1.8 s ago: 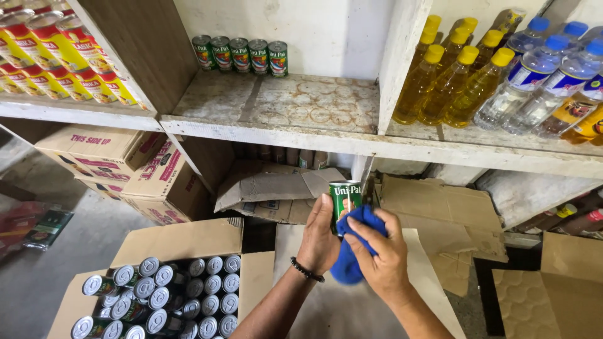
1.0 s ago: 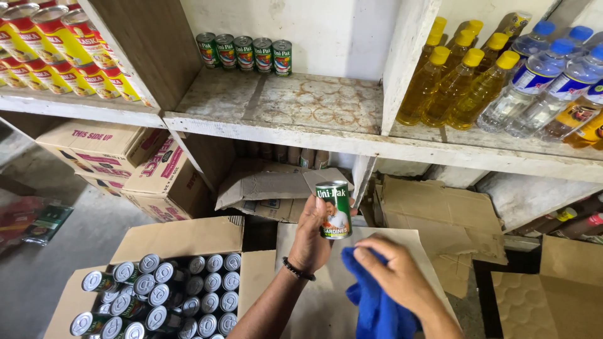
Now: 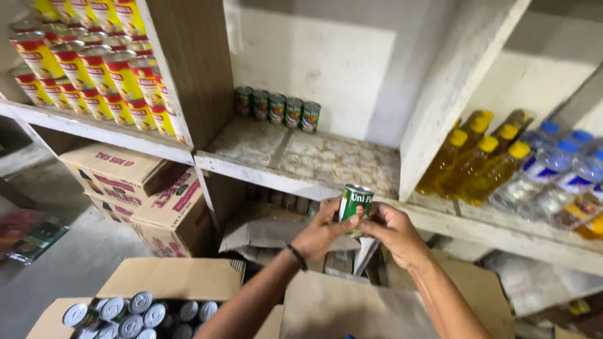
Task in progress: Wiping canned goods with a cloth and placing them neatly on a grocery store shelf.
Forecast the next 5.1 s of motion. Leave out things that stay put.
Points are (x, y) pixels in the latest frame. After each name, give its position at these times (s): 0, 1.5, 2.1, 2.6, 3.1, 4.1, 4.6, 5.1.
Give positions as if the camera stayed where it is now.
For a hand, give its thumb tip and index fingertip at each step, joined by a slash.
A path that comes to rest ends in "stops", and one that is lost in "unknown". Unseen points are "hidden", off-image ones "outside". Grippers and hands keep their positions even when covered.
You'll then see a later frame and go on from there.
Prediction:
green Uni-Pak sardine can: (354, 209) (344, 124) (344, 124) (341, 121) (342, 119) (334, 125) stops
left hand: (359, 218)/(358, 202) (341, 139)/(335, 127) (332, 136)/(332, 126) (333, 137)/(333, 132) (334, 136)/(333, 127) (319, 137)/(323, 122) (324, 325)/(327, 310) outside
right hand: (356, 223)/(361, 214) (334, 125)/(342, 124) (331, 130)/(346, 121) (334, 128)/(340, 122) (329, 125)/(343, 119) (330, 185)/(334, 172) outside/(348, 332) outside

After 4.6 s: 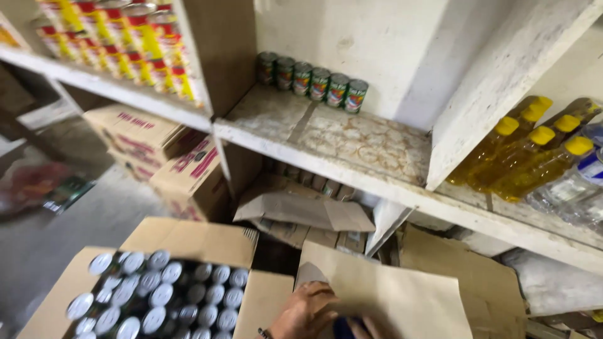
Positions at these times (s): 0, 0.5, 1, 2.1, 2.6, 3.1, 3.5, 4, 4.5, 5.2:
blue cloth: (343, 329) outside outside outside outside outside outside outside outside outside
green Uni-Pak sardine can: (158, 320) (158, 320) (158, 320) (158, 328) (167, 324) (319, 294) (353, 322) (366, 326) stops
left hand: (332, 315)/(336, 300) outside/(334, 333) (223, 304)/(219, 295) (172, 330)/(147, 325) (184, 326)/(162, 314) (308, 295)/(326, 267) (359, 338)/(366, 300) outside/(377, 313) outside/(381, 315) (370, 338)/(373, 307)
right hand: (354, 330)/(354, 318) outside/(344, 328) outside/(345, 334) (382, 338)/(375, 312) (370, 338)/(366, 316) outside/(353, 328) (394, 337)/(389, 322) outside/(398, 326) outside/(366, 336) (377, 330)/(375, 312)

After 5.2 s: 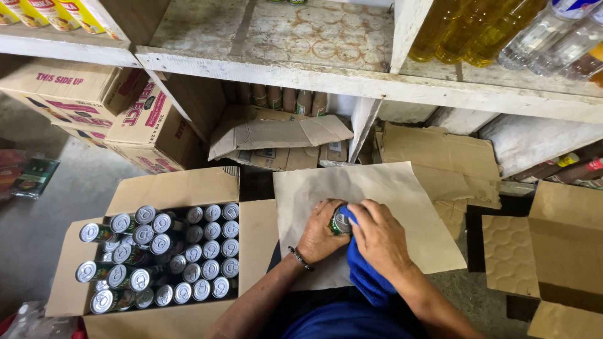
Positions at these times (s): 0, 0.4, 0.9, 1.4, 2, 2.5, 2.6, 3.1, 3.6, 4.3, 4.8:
blue cloth: (366, 264) (367, 266) (364, 267) (359, 272) (362, 256) (378, 251) (374, 257) (363, 274) (357, 253) (373, 244) (374, 201)
green Uni-Pak sardine can: (342, 220) (342, 222) (341, 219) (343, 221) (333, 213) (336, 223) (334, 224) (333, 223) (349, 210) (360, 200) (352, 189)
left hand: (350, 228)/(349, 201) (349, 233)/(350, 204) (349, 229)/(346, 202) (347, 231)/(347, 203) (348, 228)/(338, 197) (351, 244)/(344, 211) (344, 245)/(342, 214) (339, 248)/(344, 218) (362, 234)/(366, 200) (345, 180)/(369, 175) (327, 171)/(359, 175)
right hand: (353, 220)/(349, 205) (348, 221)/(341, 215) (353, 218)/(350, 208) (354, 236)/(356, 233) (368, 217)/(362, 206) (382, 207)/(380, 200) (385, 218)/(381, 211) (373, 241)/(367, 228) (354, 226)/(351, 205) (405, 201)/(401, 185) (346, 231)/(340, 212)

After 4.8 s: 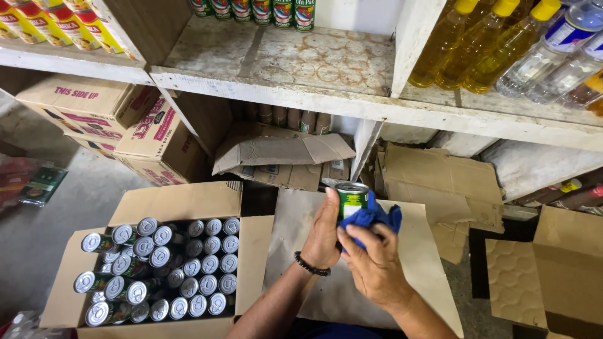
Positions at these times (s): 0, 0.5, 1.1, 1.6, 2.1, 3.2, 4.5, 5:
blue cloth: (373, 221) (370, 251) (364, 232) (374, 230) (362, 246) (351, 248) (365, 252) (363, 245)
green Uni-Pak sardine can: (351, 209) (357, 224) (353, 214) (360, 221) (355, 207) (339, 196) (345, 196) (358, 209)
left hand: (327, 191)/(359, 196) (346, 205)/(363, 201) (329, 192)/(353, 201) (347, 200)/(365, 206) (336, 186)/(359, 193) (314, 182)/(334, 192) (323, 171)/(354, 177) (342, 185)/(362, 196)
right hand: (346, 251)/(340, 231) (376, 208)/(373, 187) (361, 225)/(356, 203) (371, 214)/(369, 196) (372, 210)/(373, 187) (351, 231)/(347, 210) (382, 228)/(379, 210) (368, 212)/(366, 196)

